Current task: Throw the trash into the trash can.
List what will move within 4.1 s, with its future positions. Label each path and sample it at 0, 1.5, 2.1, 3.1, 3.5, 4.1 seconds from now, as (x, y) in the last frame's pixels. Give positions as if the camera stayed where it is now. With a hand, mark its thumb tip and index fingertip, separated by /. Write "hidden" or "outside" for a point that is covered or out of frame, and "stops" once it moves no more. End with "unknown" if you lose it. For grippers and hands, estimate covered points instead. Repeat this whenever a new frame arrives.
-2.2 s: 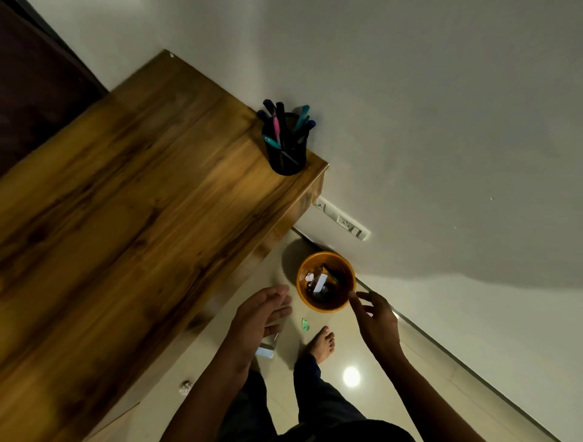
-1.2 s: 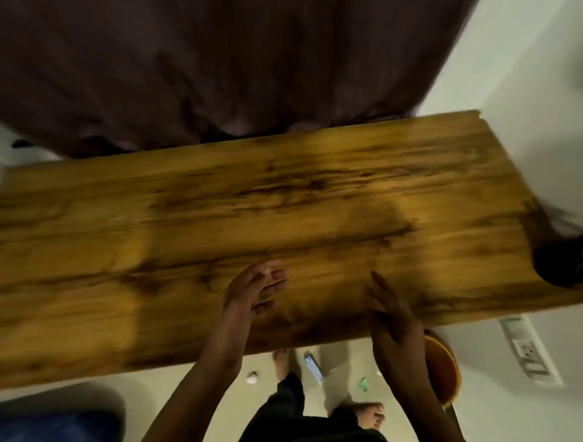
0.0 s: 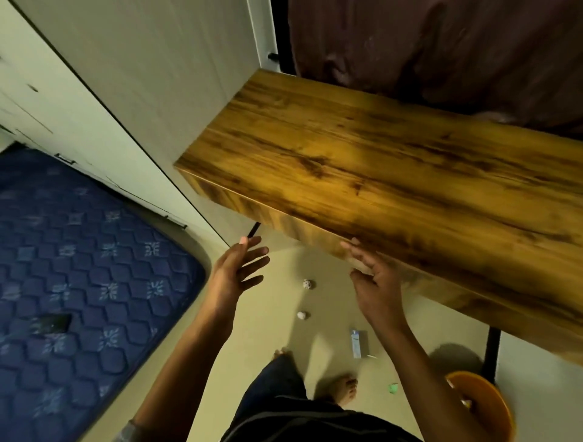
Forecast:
crumpled printed paper ball: (308, 284) (308, 284) (308, 284) (308, 284) (307, 289) (313, 310)
crumpled white paper ball: (302, 315) (302, 315) (302, 315) (302, 315) (299, 318) (311, 333)
left hand: (245, 240)/(262, 237) (265, 298)/(267, 300) (284, 297)/(279, 293) (299, 297)/(302, 280) (303, 291)/(309, 285) (312, 316)/(317, 313)
right hand: (352, 271)/(342, 246) (297, 318)/(305, 308) (303, 326)/(312, 319) (297, 322)/(303, 305) (302, 323)/(301, 317) (312, 335)/(313, 332)

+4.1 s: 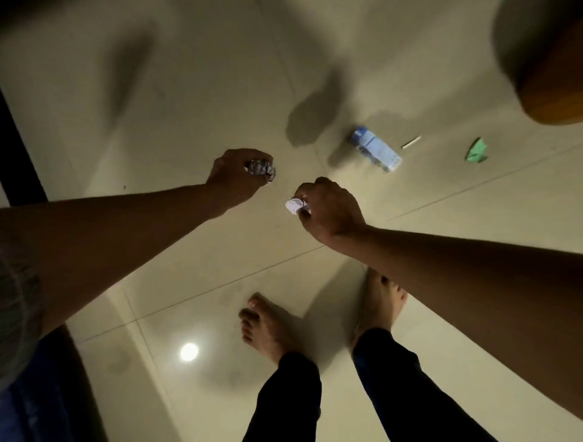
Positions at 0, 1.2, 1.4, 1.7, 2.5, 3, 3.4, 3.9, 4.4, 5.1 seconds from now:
crumpled printed paper ball: (261, 169) outside outside outside outside stops
small blue milkshake carton: (376, 149) (376, 149) (376, 149) (376, 149) (376, 149) (376, 149) (376, 149) (378, 158) (440, 145) outside
green wrapper scrap: (476, 151) (476, 151) (476, 151) (476, 151) (476, 151) (476, 151) (476, 151) (476, 158) (577, 93) outside
left hand: (267, 177)/(269, 160) outside outside outside outside (392, 171)/(402, 120) (351, 164)/(384, 134) (377, 162)/(377, 152) (492, 144)/(489, 127) outside

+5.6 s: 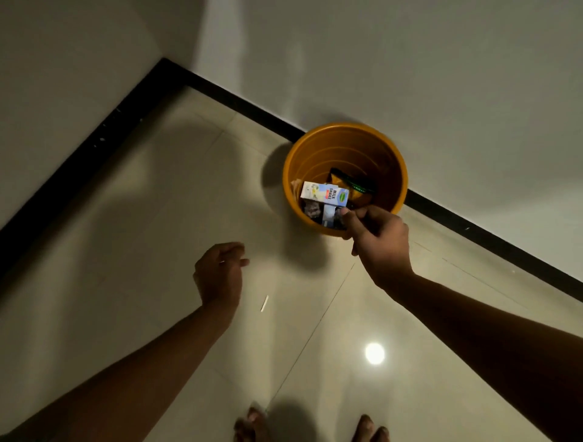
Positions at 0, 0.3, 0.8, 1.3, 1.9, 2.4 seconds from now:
small pale stick: (264, 303) (264, 303) (262, 305) (279, 296) (314, 239) (358, 198)
left hand: (238, 252)/(243, 247) (224, 298)/(230, 294) (264, 312)/(258, 315) (278, 303)/(278, 304) (308, 243)/(302, 232) (313, 184)/(307, 165)
right hand: (347, 209)/(346, 220) (296, 249)/(301, 257) (274, 297)/(278, 294) (282, 292)/(287, 291) (321, 227)/(322, 229) (382, 165)/(386, 156)

